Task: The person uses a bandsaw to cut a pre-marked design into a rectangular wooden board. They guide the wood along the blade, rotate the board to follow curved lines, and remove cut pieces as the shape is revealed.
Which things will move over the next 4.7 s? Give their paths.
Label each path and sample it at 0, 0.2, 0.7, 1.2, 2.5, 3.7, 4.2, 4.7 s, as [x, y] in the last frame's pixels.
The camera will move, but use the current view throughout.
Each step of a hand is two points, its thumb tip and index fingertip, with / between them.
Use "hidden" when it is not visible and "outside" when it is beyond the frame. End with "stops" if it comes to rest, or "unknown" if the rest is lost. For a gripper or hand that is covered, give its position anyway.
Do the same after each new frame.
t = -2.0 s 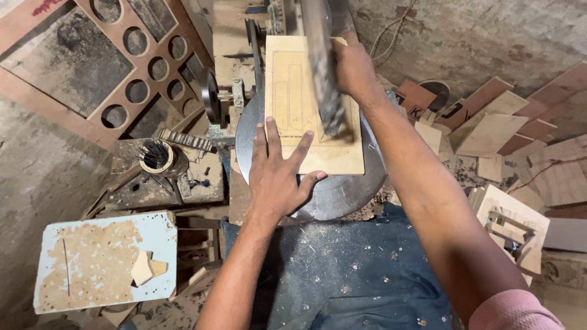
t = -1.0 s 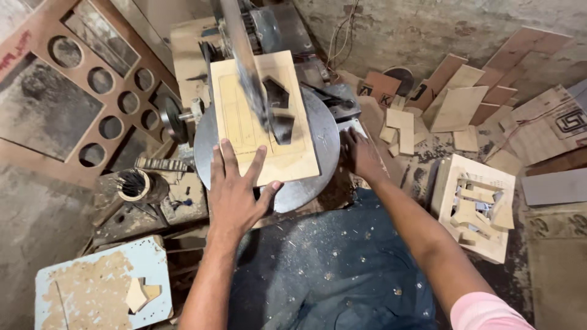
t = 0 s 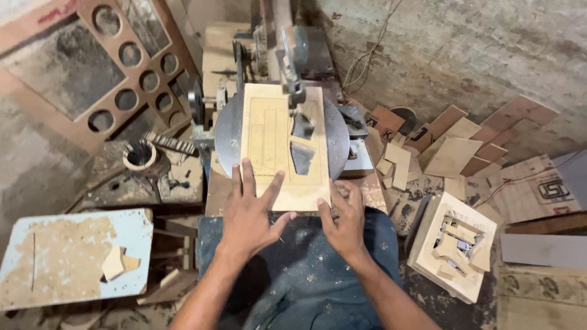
rectangular wooden board with marked design: [285, 147] [285, 157] [291, 147] [301, 146] [296, 152] stops
left hand: [292, 216]/[280, 173] [268, 214]/[282, 179] [267, 199]/[227, 170] [309, 188]/[304, 177] [121, 223]/[98, 216] [305, 132]/[299, 132] [300, 136]/[301, 133] [282, 135]/[290, 137]
right hand: [323, 200]/[328, 181] [325, 208]/[328, 188] [349, 196]/[341, 182] [368, 194]/[360, 190] [361, 171]/[365, 155] [277, 47]/[296, 34] [279, 94]/[290, 90] [336, 86]/[299, 108]

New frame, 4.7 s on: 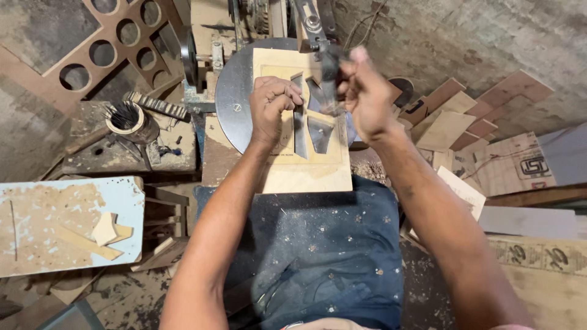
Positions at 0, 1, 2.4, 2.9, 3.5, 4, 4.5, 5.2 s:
rectangular wooden board with marked design: [302, 122] [298, 127] [330, 118] [334, 115] [337, 120] [333, 121] [331, 119] [316, 131]
left hand: [289, 102]/[298, 104] [264, 128]/[254, 112] [274, 69]/[300, 73] [278, 69]/[298, 69] [283, 71]/[302, 73] [282, 71]/[299, 77] [276, 71]/[295, 78] [297, 102]/[293, 84]
right hand: [362, 47]/[314, 72] [323, 156]/[327, 155] [405, 150]/[366, 145] [391, 156]/[374, 141] [381, 160]/[372, 143] [376, 161]/[369, 143] [388, 158]/[370, 141] [356, 161]/[344, 156]

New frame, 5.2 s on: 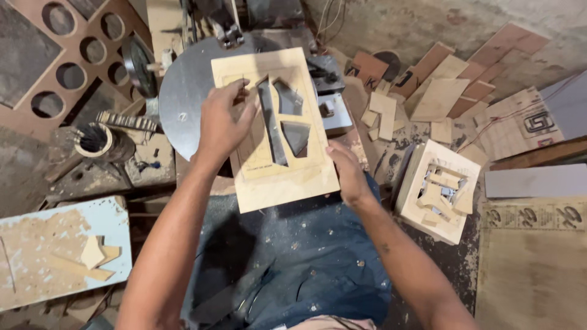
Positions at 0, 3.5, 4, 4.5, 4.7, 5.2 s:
left hand: [250, 101]/[244, 83] [235, 108]/[228, 84] stops
right hand: [324, 153]/[313, 148] [262, 58]/[269, 20] [332, 193]/[331, 177] [325, 199]/[327, 182] stops

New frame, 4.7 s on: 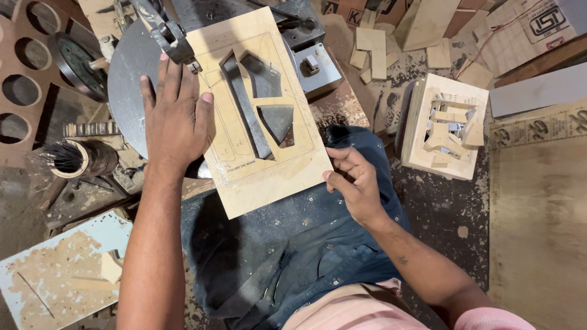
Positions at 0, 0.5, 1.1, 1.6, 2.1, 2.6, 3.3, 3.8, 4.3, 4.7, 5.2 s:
rectangular wooden board with marked design: [250, 111] [252, 113] [252, 114] [252, 114] [254, 114] [255, 114] [184, 77] [177, 77] [172, 67] [175, 72] [179, 69]
left hand: [204, 94]/[188, 64] [204, 94]/[190, 64] [206, 94]/[189, 64] [201, 96]/[194, 66] [189, 84]/[183, 55] [194, 87]/[189, 59] [220, 80]/[185, 51] [195, 91]/[183, 58] [195, 88]/[187, 53] [197, 89]/[188, 53] [227, 140]/[173, 100]
right hand: [326, 171]/[324, 153] [327, 169]/[325, 156] [315, 152]/[327, 153] [342, 142]/[333, 147] [362, 112]/[347, 126] [290, 38]/[294, 1] [327, 133]/[323, 137] [309, 89]/[314, 45] [315, 83]/[318, 56] [246, 61]/[233, 36] [237, 73]/[234, 46]

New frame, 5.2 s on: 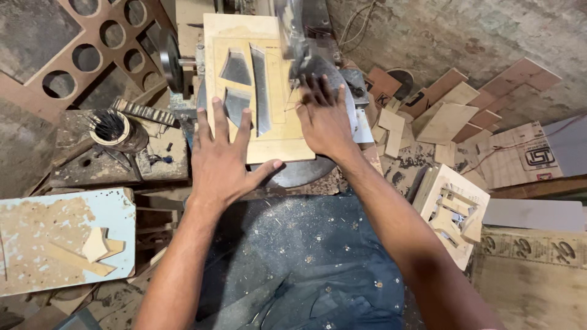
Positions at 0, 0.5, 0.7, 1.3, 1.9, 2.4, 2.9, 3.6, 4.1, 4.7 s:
left hand: [277, 157]/[244, 110] [283, 165]/[263, 119] [281, 166]/[263, 120] [283, 165]/[262, 119] [283, 162]/[262, 116] [282, 163]/[261, 118] [283, 159]/[261, 115] [283, 154]/[262, 110] stops
right hand: [300, 107]/[303, 87] [301, 108]/[305, 91] [301, 108]/[305, 91] [301, 106]/[305, 91] [302, 106]/[305, 87] [298, 106]/[301, 79] [296, 103]/[298, 75] [296, 100]/[300, 71] [297, 99]/[300, 72] [296, 140]/[301, 115]

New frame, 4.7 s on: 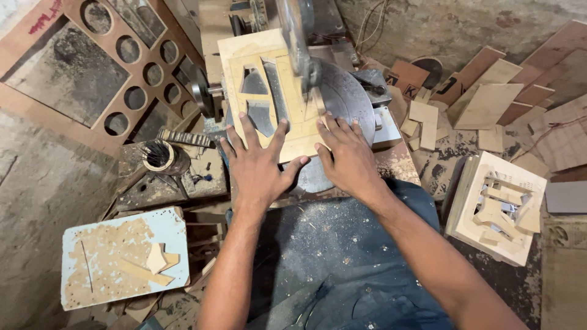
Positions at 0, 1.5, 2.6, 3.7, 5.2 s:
rectangular wooden board with marked design: [277, 101] [257, 118] [263, 151] [264, 146] [263, 139]
left hand: [306, 158]/[284, 122] [305, 190]/[272, 150] [310, 192]/[300, 177] [313, 185]/[301, 171] [287, 114]/[291, 98]
right hand: [318, 147]/[321, 122] [325, 139]/[323, 114] [324, 123]/[312, 109] [320, 117]/[312, 105] [321, 116]/[322, 91]

